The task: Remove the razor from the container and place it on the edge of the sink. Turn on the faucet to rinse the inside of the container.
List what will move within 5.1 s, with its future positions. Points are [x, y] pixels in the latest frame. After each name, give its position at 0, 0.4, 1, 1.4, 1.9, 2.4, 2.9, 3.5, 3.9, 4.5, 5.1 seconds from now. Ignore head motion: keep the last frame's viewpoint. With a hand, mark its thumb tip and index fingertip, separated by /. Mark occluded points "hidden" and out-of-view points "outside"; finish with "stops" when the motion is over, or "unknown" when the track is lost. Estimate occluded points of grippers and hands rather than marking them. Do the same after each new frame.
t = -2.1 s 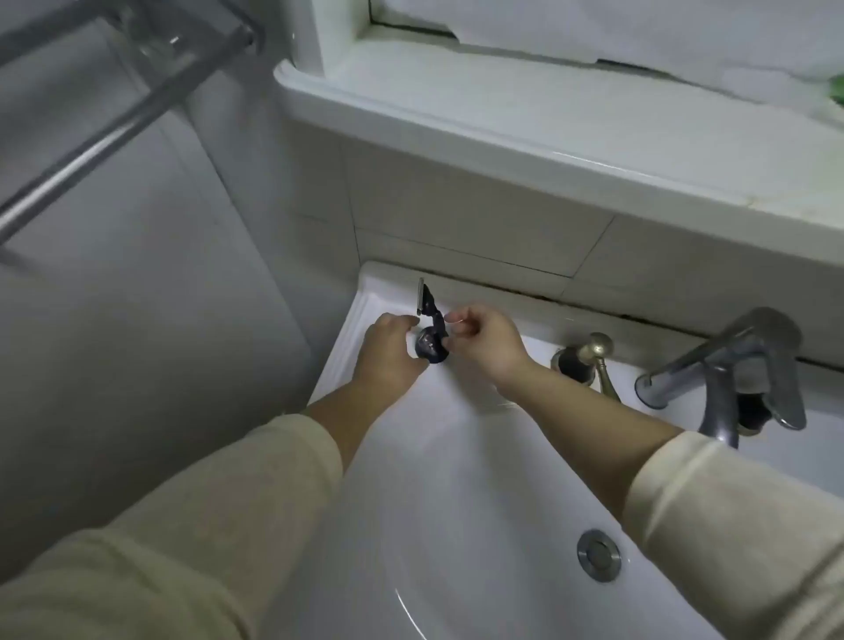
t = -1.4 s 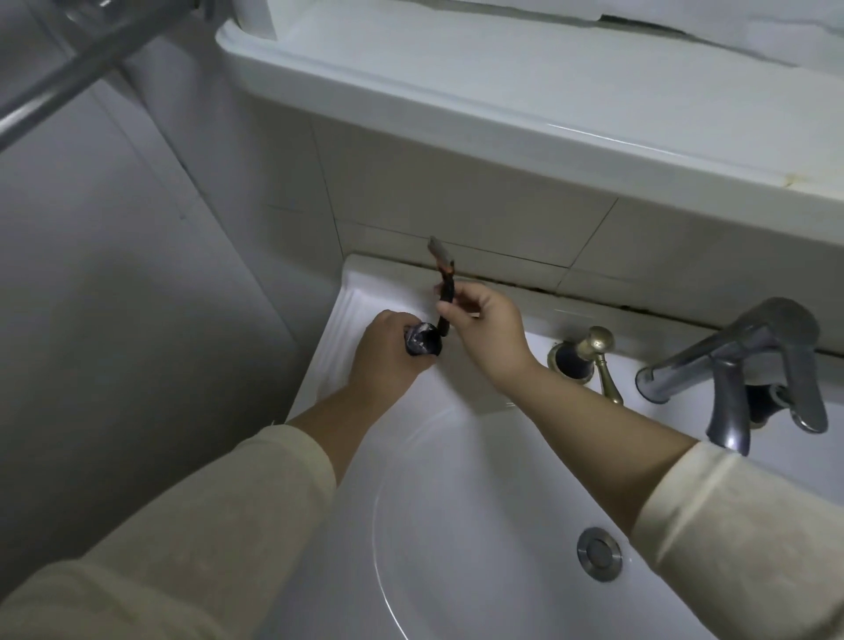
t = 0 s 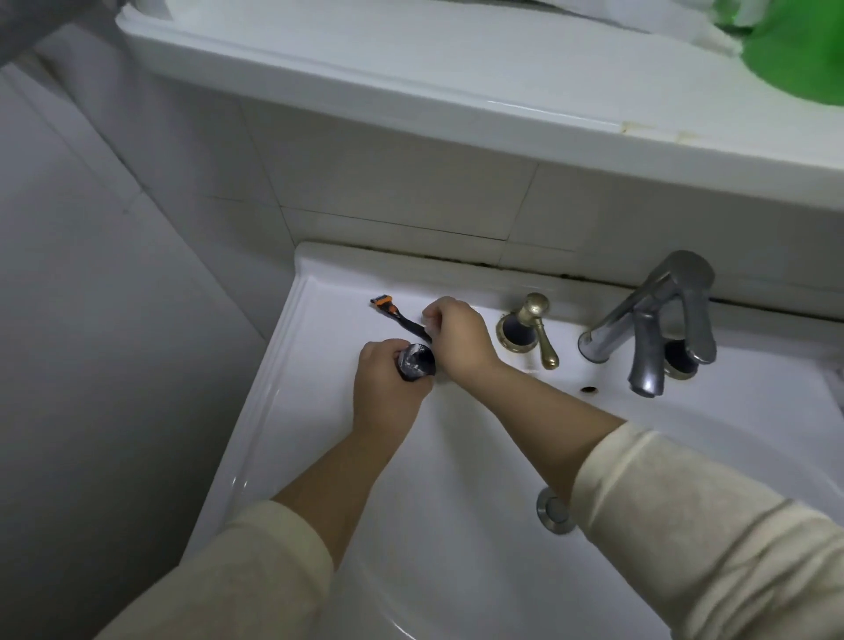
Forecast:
small round black container: [415, 362] [510, 383] [594, 430] [607, 410] [611, 406] [614, 407] [619, 410] [618, 406] [615, 413] [625, 417] [612, 406]
chrome faucet lever: [695, 307] [695, 307] [693, 302] [689, 297] [693, 289] stops
left hand: [430, 377]/[421, 355] [532, 397]/[518, 365] [612, 455]/[599, 414] [623, 438]/[611, 398] [624, 433]/[616, 392] [629, 432]/[622, 392] [634, 435]/[623, 393] [624, 433]/[607, 390] [613, 405]/[606, 390] [611, 403]/[635, 399] [599, 392]/[635, 404]
right hand: [441, 327]/[430, 315] [544, 360]/[542, 356] [705, 329]/[686, 364] [689, 319]/[700, 356] [693, 307]/[708, 341] [693, 306]/[713, 335] [718, 383]/[710, 395] [620, 409]/[611, 386] [629, 392]/[618, 400] [626, 388]/[633, 398] [613, 413]/[609, 386]

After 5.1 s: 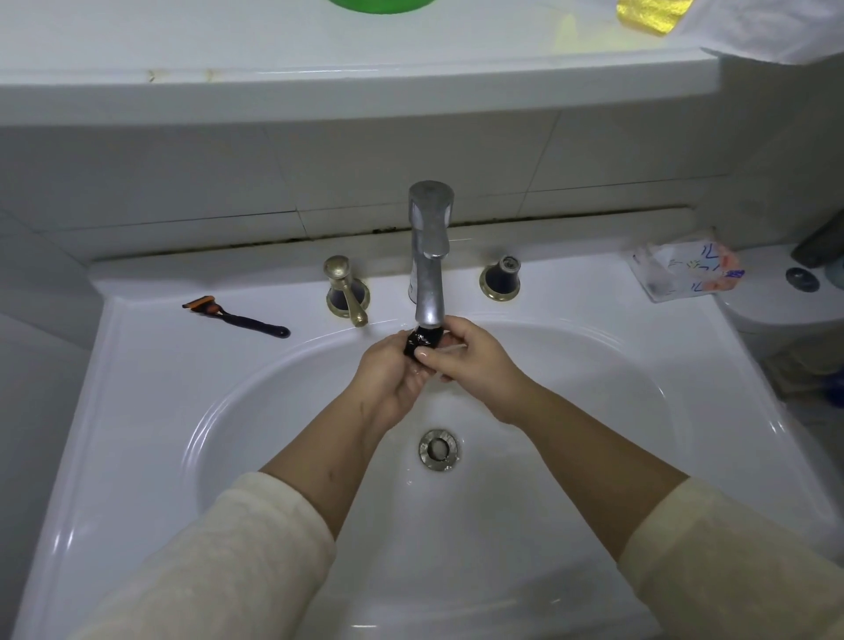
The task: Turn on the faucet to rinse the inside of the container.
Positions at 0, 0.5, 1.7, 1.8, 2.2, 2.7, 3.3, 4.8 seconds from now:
right hand: [417, 350]/[416, 326] [419, 323]/[418, 324] [445, 324]/[432, 331] [444, 332]/[428, 329] [419, 342]/[422, 324] [415, 355]/[423, 322] [419, 354]/[422, 323] [447, 328]/[427, 337]

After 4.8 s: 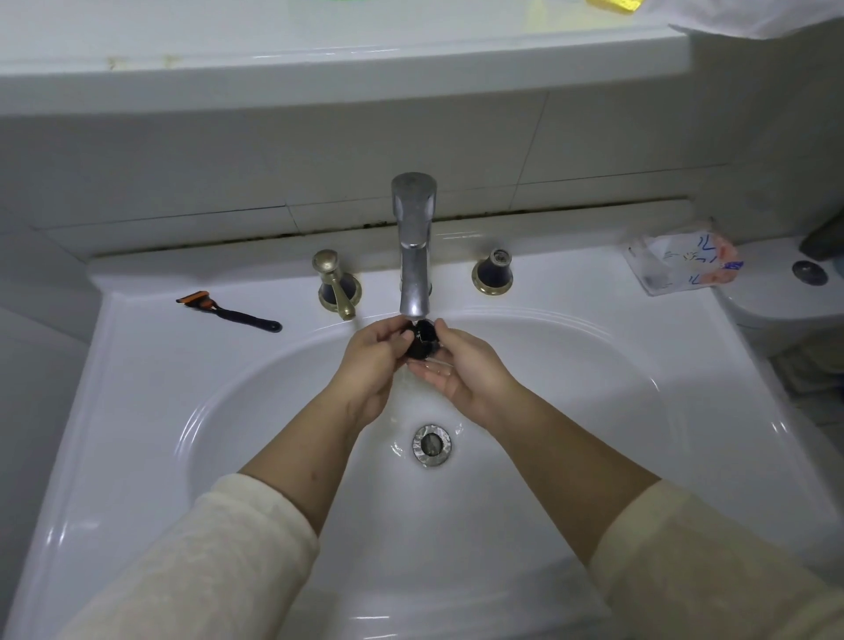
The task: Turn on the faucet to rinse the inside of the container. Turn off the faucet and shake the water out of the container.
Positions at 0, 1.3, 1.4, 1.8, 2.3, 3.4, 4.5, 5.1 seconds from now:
small round black container: [421, 339] [381, 334] [387, 337] [414, 338] [408, 351] [383, 352] [343, 372] [358, 408]
left hand: [407, 338]/[417, 325] [375, 337]/[381, 326] [385, 341]/[386, 324] [403, 331]/[411, 324] [402, 349]/[419, 343] [386, 352]/[378, 345] [334, 370]/[351, 361] [355, 412]/[366, 405]
right hand: [435, 322]/[416, 330] [413, 327]/[408, 326] [411, 330]/[406, 327] [417, 334]/[408, 327] [406, 356]/[416, 334] [405, 244]/[410, 252] [346, 380]/[345, 339] [356, 410]/[355, 396]

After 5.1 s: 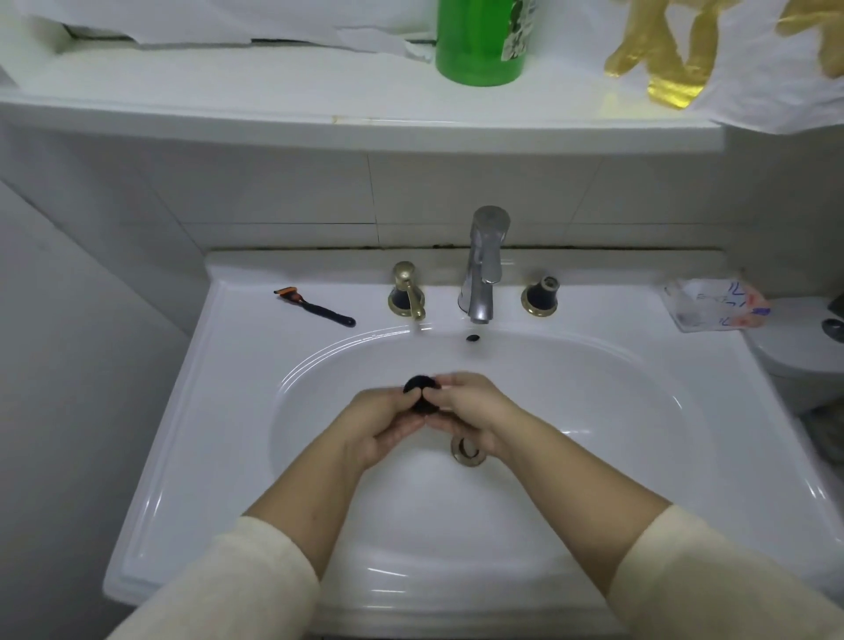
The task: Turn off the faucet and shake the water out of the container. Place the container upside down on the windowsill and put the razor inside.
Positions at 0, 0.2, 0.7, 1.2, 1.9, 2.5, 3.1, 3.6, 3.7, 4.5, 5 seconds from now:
small round black container: [422, 393] [415, 345] [421, 385] [343, 358] [269, 251] [156, 64] [181, 72] [156, 65] stops
left hand: [421, 395]/[427, 394] [410, 364]/[412, 336] [419, 390]/[424, 393] [329, 353]/[337, 351] [235, 233]/[248, 223] [86, 51]/[88, 8] [123, 59]/[121, 36] [66, 37]/outside [91, 89]/[87, 59] [289, 393]/[295, 380] [284, 400]/[297, 385]
right hand: [422, 394]/[420, 384] [422, 357]/[422, 317] [425, 383]/[415, 382] [346, 354]/[340, 359] [240, 270]/[244, 224] [73, 63]/[120, 32] [114, 63]/[170, 51] [119, 57]/[145, 34] [149, 104]/[153, 92] [330, 306]/[325, 305] [321, 321]/[313, 322]

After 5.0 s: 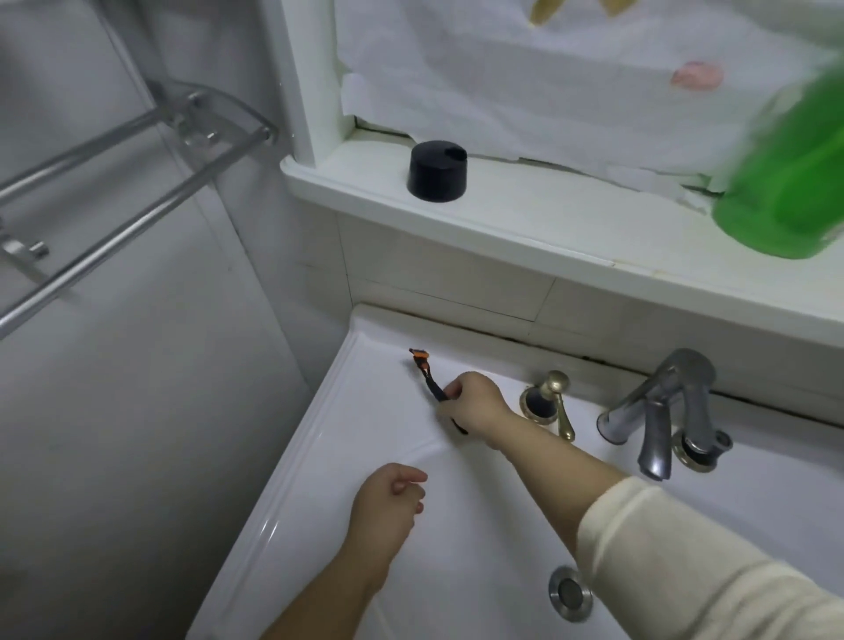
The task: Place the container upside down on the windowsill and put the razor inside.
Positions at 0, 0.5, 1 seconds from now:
black and orange razor: [439, 392] [451, 335] [502, 70]
left hand: [412, 493]/[429, 481] [426, 407]/[449, 399] [434, 161]/[407, 106]
right hand: [455, 408]/[449, 407] [438, 355]/[425, 338] [500, 65]/[471, 92]

